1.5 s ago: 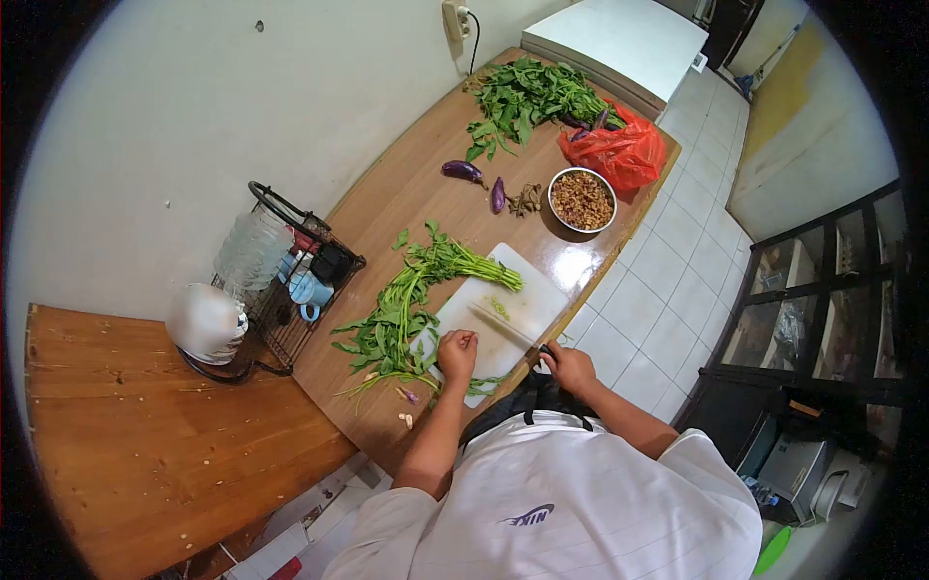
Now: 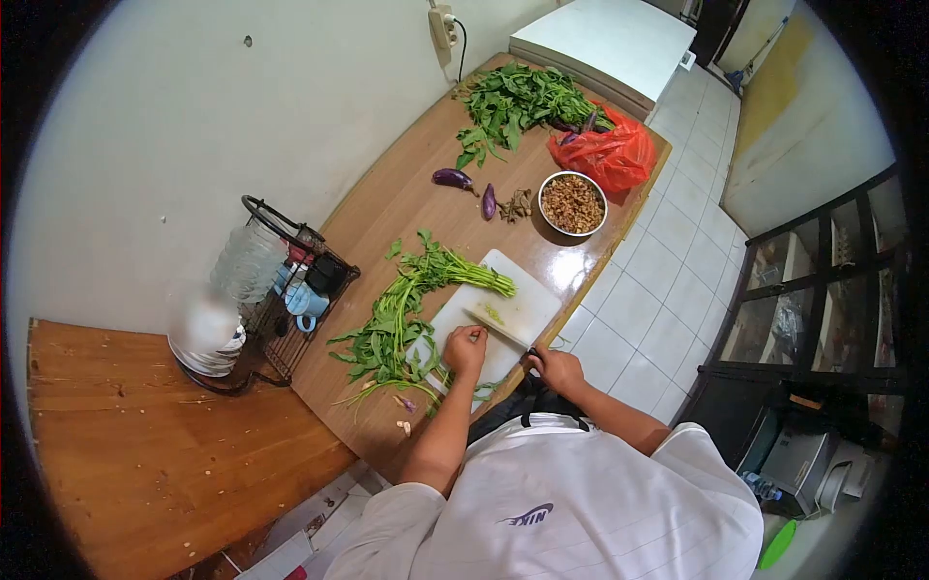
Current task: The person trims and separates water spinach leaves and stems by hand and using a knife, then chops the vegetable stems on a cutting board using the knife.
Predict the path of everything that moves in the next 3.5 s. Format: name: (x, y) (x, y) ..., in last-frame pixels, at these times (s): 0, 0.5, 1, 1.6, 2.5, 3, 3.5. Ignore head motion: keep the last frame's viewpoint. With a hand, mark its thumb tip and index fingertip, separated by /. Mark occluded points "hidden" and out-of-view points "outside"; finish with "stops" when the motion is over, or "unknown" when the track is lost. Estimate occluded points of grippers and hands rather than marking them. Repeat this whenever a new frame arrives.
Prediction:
kitchen knife with black handle: (505, 333) (507, 342) (506, 350) (505, 352) (497, 355) stops
left hand: (484, 330)/(480, 330) (481, 334)/(478, 333) (479, 338)/(475, 335) (476, 339)/(472, 336) (473, 342)/(468, 339) stops
right hand: (531, 358)/(539, 353) (533, 364)/(541, 357) (534, 369)/(542, 362) (533, 370)/(541, 364) (524, 374)/(532, 367) stops

